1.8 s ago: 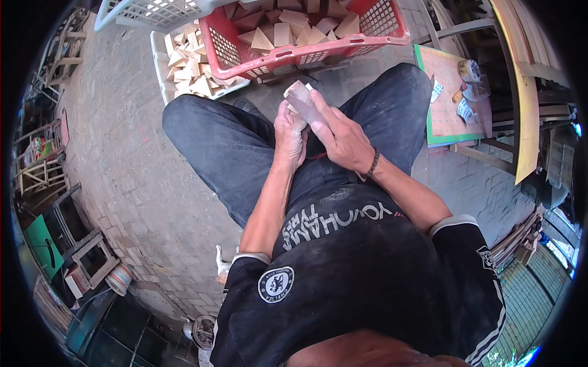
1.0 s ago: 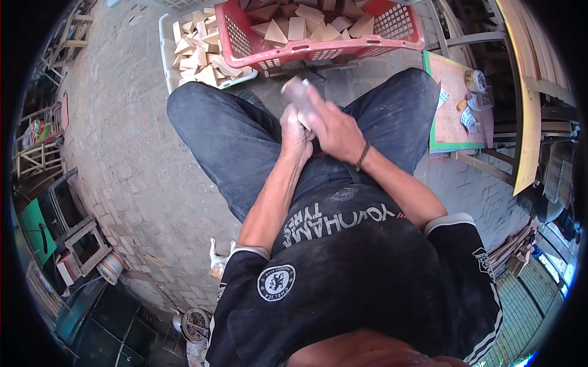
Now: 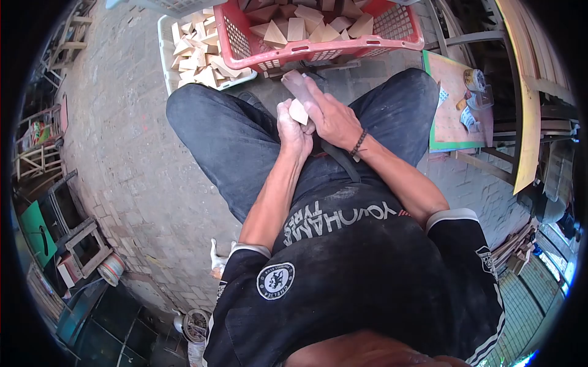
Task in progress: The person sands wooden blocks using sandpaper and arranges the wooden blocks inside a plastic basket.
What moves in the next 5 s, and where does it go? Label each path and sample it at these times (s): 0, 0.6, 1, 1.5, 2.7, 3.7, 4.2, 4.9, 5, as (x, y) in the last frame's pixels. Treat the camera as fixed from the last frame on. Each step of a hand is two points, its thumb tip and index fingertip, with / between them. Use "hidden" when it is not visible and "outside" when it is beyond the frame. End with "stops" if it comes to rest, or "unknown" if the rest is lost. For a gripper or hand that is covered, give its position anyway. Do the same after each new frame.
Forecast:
triangular wooden block: (299, 112) (299, 117) (300, 119) (319, 110) (327, 130) (322, 127) (317, 131) stops
sandpaper-wrapped sanding stick: (300, 90) (301, 95) (301, 97) (322, 84) (325, 91) (323, 92) (318, 103) stops
left hand: (284, 100)/(297, 102) (283, 96)/(300, 97) (289, 98)/(304, 92) (310, 109)/(320, 102) (328, 110)/(336, 116) (322, 115)/(329, 104) (319, 110)/(325, 105) (314, 113)/(322, 104) (314, 113)/(321, 103)
right hand: (309, 109)/(311, 78) (311, 122)/(313, 87) (313, 122)/(316, 88) (329, 102)/(336, 76) (333, 115)/(338, 81) (330, 111)/(336, 82) (325, 122)/(326, 95) stops

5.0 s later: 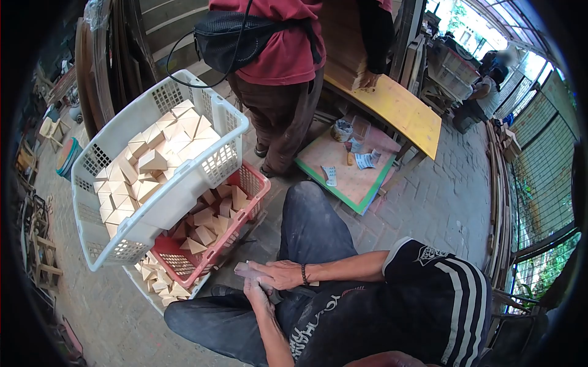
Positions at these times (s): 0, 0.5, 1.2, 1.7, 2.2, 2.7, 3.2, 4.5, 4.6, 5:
triangular wooden block: (265, 287) (264, 287) (264, 287) (264, 286) (261, 286) (262, 288) (263, 282) (256, 277) (258, 284) (253, 269)
sandpaper-wrapped sanding stick: (249, 272) (250, 271) (250, 271) (250, 271) (248, 272) (246, 269) (245, 263) (242, 260) (241, 268) (245, 282)
right hand: (261, 280)/(251, 263) (261, 280)/(250, 262) (261, 279)/(251, 262) (260, 279)/(251, 262) (261, 279)/(249, 262) (257, 277)/(247, 258) (257, 272)/(245, 252) (255, 267)/(242, 248) (260, 275)/(244, 257) (264, 283)/(246, 265)

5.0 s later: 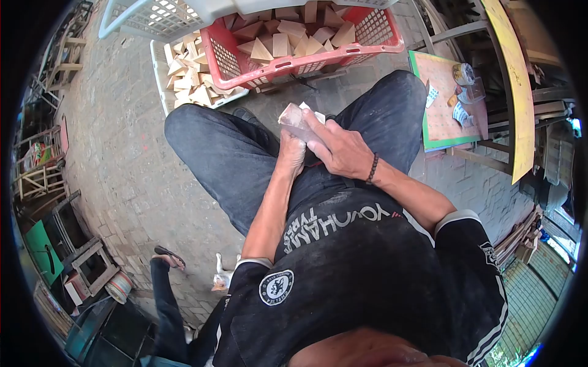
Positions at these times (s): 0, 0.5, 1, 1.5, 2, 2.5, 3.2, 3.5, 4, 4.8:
triangular wooden block: (312, 114) (314, 127) (305, 111) (310, 126) (307, 130) (299, 108) (294, 113) (293, 114) (293, 124) (307, 134)
sandpaper-wrapped sanding stick: (297, 122) (311, 94) (296, 122) (317, 94) (302, 103) (289, 122) (281, 130) (280, 132) (295, 97) (295, 99)
left hand: (309, 119)/(313, 114) (307, 118)/(314, 116) (292, 117)/(298, 108) (297, 118)/(313, 117) (290, 114)/(310, 116) (278, 115)/(298, 107) (278, 118)/(294, 115) (278, 115)/(293, 114) (277, 113)/(306, 125) (291, 110)/(313, 117)
right hand: (318, 139)/(313, 106) (320, 116)/(321, 89) (313, 144)/(308, 109) (327, 108)/(329, 83) (311, 120)/(312, 90) (306, 136)/(304, 103) (302, 149)/(295, 112) (301, 152)/(293, 116) (307, 119)/(308, 85) (308, 122)/(308, 89)

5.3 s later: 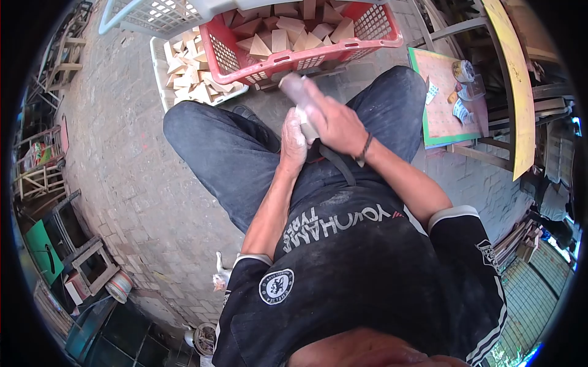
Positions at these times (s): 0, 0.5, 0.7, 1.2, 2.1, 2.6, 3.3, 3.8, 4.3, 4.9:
triangular wooden block: (308, 130) (292, 103) (300, 122) (295, 113) (292, 137) (290, 151) (282, 123) (276, 107) (291, 120) (291, 122)
sandpaper-wrapped sanding stick: (296, 92) (282, 117) (297, 89) (282, 135) (304, 99) (290, 113) (295, 96) (279, 122) (315, 89) (301, 104)
left hand: (287, 114)/(303, 107) (274, 113)/(298, 108) (280, 111)/(307, 112) (279, 113)/(292, 111) (294, 107)/(304, 104) (284, 116)/(296, 114) (282, 113)/(292, 108) (277, 120)/(282, 116) (286, 113)/(296, 113) (293, 105)/(301, 97)
right hand: (308, 114)/(307, 82) (304, 136)/(298, 102) (306, 116)/(308, 81) (303, 155)/(291, 120) (305, 124)/(313, 92) (301, 136)/(301, 98) (302, 117)/(305, 84) (291, 152)/(287, 108) (315, 103)/(315, 77) (309, 128)/(309, 97)

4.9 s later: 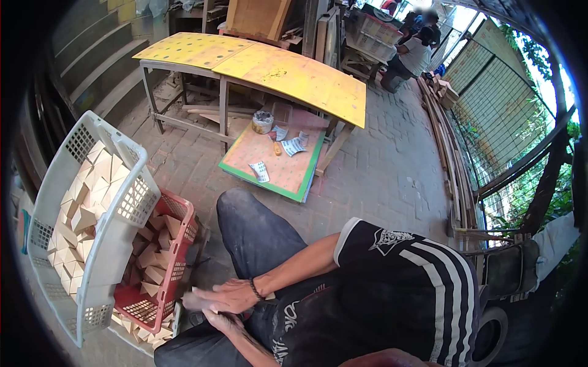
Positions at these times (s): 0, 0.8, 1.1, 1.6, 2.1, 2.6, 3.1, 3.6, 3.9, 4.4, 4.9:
triangular wooden block: (211, 310) (214, 310) (213, 308) (202, 301) (216, 308) (223, 312) (215, 302) (205, 294) (202, 295) (219, 305) (221, 308)
sandpaper-wrapped sanding stick: (198, 302) (198, 300) (196, 297) (201, 316) (194, 298) (208, 307) (205, 288) (207, 309) (204, 308) (194, 294) (198, 297)
left hand: (199, 303)/(200, 290) (203, 306)/(211, 298) (207, 306)/(213, 298) (201, 307)/(204, 298) (204, 306)/(214, 301) (208, 304)/(221, 299) (205, 304)/(210, 293) (205, 303)/(217, 297) (203, 305)/(211, 297) (205, 302)/(211, 294) (202, 306)/(206, 297)
right hand: (216, 309)/(198, 292) (214, 308)/(192, 290) (210, 307)/(189, 285) (222, 312)/(199, 300) (213, 299)/(189, 285) (228, 304)/(202, 297) (217, 290)/(204, 280) (223, 305)/(202, 292) (224, 308)/(204, 295) (214, 298)/(195, 283) (218, 298)/(196, 283)

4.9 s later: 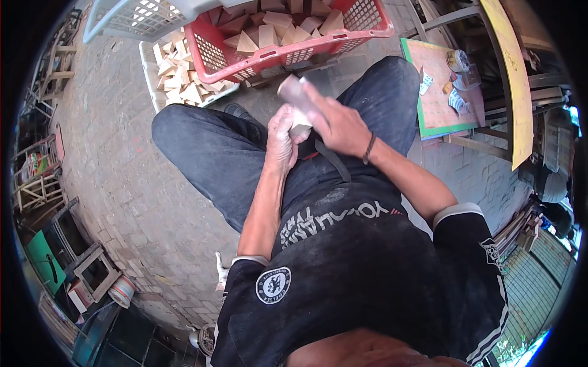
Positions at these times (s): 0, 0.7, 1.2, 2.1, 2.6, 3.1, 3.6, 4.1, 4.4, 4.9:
triangular wooden block: (300, 128) (298, 107) (296, 109) (287, 104) (284, 113) (282, 122) (283, 119) (289, 117) (293, 117) (282, 98)
sandpaper-wrapped sanding stick: (296, 95) (316, 95) (301, 81) (275, 117) (271, 99) (275, 102) (284, 89) (284, 96) (289, 89) (272, 113)
left hand: (286, 106)/(296, 104) (294, 102)/(300, 92) (294, 109)/(294, 98) (277, 105)/(284, 106) (270, 103)/(280, 100) (269, 105)/(283, 104) (271, 105)/(290, 108) (277, 102)/(292, 97) (273, 105)/(290, 99) (269, 106)/(280, 97)
right hand: (313, 118)/(310, 83) (328, 117)/(329, 82) (311, 105)/(314, 75) (299, 135)/(292, 102) (289, 126)/(286, 91) (292, 124)/(287, 88) (297, 113)/(295, 78) (298, 117)/(297, 84) (301, 116)/(297, 82) (295, 134)/(287, 98)

